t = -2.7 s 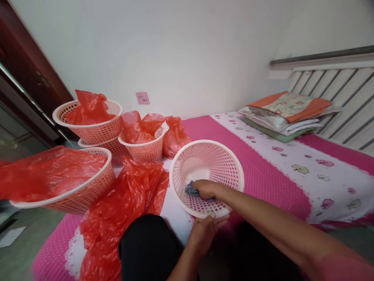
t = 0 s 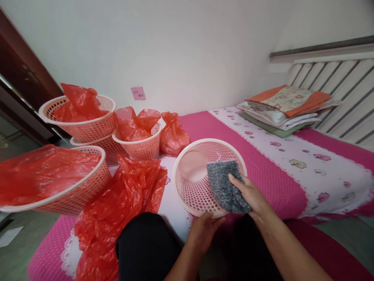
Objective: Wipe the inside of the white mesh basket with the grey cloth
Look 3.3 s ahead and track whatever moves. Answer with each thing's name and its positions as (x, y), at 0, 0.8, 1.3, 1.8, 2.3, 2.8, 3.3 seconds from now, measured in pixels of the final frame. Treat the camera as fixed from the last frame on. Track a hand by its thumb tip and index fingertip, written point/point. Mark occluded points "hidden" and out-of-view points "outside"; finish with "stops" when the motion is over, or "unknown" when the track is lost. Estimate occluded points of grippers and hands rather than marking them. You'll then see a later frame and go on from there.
grey cloth: (227, 186) (190, 165) (190, 180) (190, 180) (189, 182) (192, 188) (197, 196)
left hand: (214, 211)/(216, 206) (215, 213)/(210, 204) (215, 212)/(212, 202) (221, 216)/(219, 204) (219, 218)/(217, 204) stops
right hand: (226, 174)/(223, 176) (196, 173)/(192, 169) (199, 189)/(195, 179) (195, 184)/(191, 181) (195, 185)/(192, 184) (199, 191)/(193, 191) (204, 200)/(199, 200)

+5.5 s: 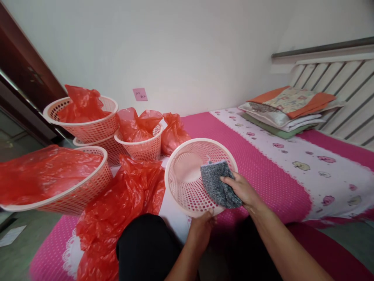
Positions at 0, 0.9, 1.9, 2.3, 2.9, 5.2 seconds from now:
grey cloth: (220, 184) (188, 178) (186, 181) (187, 184) (195, 199) (233, 186)
left hand: (214, 209)/(212, 206) (217, 211)/(218, 211) (215, 210)/(216, 210) (217, 217)/(216, 209) (218, 222)/(215, 210) (214, 209)/(215, 206)
right hand: (217, 176)/(215, 175) (194, 183)/(190, 172) (185, 185)/(188, 183) (195, 188)/(191, 187) (205, 205)/(196, 200) (234, 182)/(229, 179)

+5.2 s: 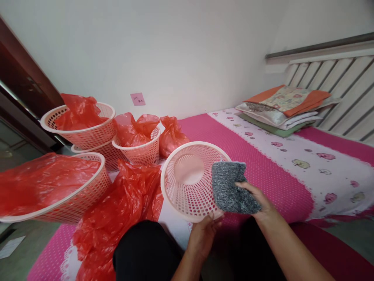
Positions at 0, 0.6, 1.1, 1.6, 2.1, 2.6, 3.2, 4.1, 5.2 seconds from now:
empty white mesh basket: (198, 180) (204, 181) (205, 181) (206, 182) (204, 181) (205, 181) (205, 182) (207, 183) (203, 182)
grey cloth: (232, 188) (215, 189) (191, 180) (187, 183) (186, 182) (187, 184) (189, 189) (196, 205) (192, 223)
left hand: (213, 213)/(215, 209) (216, 216)/(218, 211) (215, 216)/(215, 211) (216, 216)/(214, 206) (216, 215)/(215, 204) (219, 219)/(215, 205) (217, 220)/(213, 208) (219, 222)/(213, 208) unknown
right hand: (232, 184)/(227, 181) (215, 187)/(213, 184) (197, 182)/(192, 174) (196, 192)/(191, 184) (190, 189)/(191, 186) (189, 190)/(190, 189) (196, 193)/(192, 193) (210, 210)/(201, 210) (203, 223)/(195, 214)

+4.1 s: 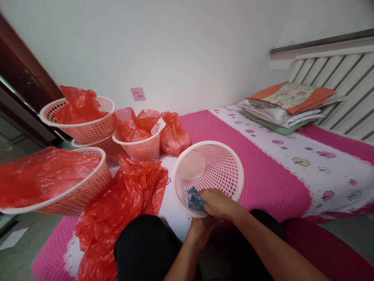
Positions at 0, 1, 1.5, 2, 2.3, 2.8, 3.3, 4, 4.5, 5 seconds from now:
grey cloth: (196, 200) (192, 217) (213, 193) (207, 177) (204, 168) (194, 175) (190, 175) (186, 175) (187, 179) (190, 187)
right hand: (209, 205)/(201, 205) (203, 218)/(196, 209) (219, 192)/(211, 183) unknown

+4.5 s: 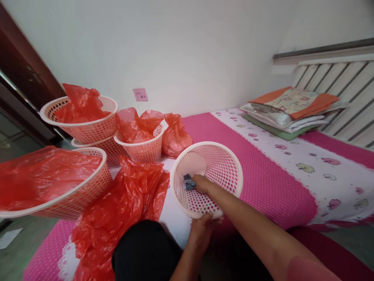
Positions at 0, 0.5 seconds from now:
grey cloth: (189, 183) (193, 191)
right hand: (192, 188)/(193, 184) (198, 196)/(193, 196)

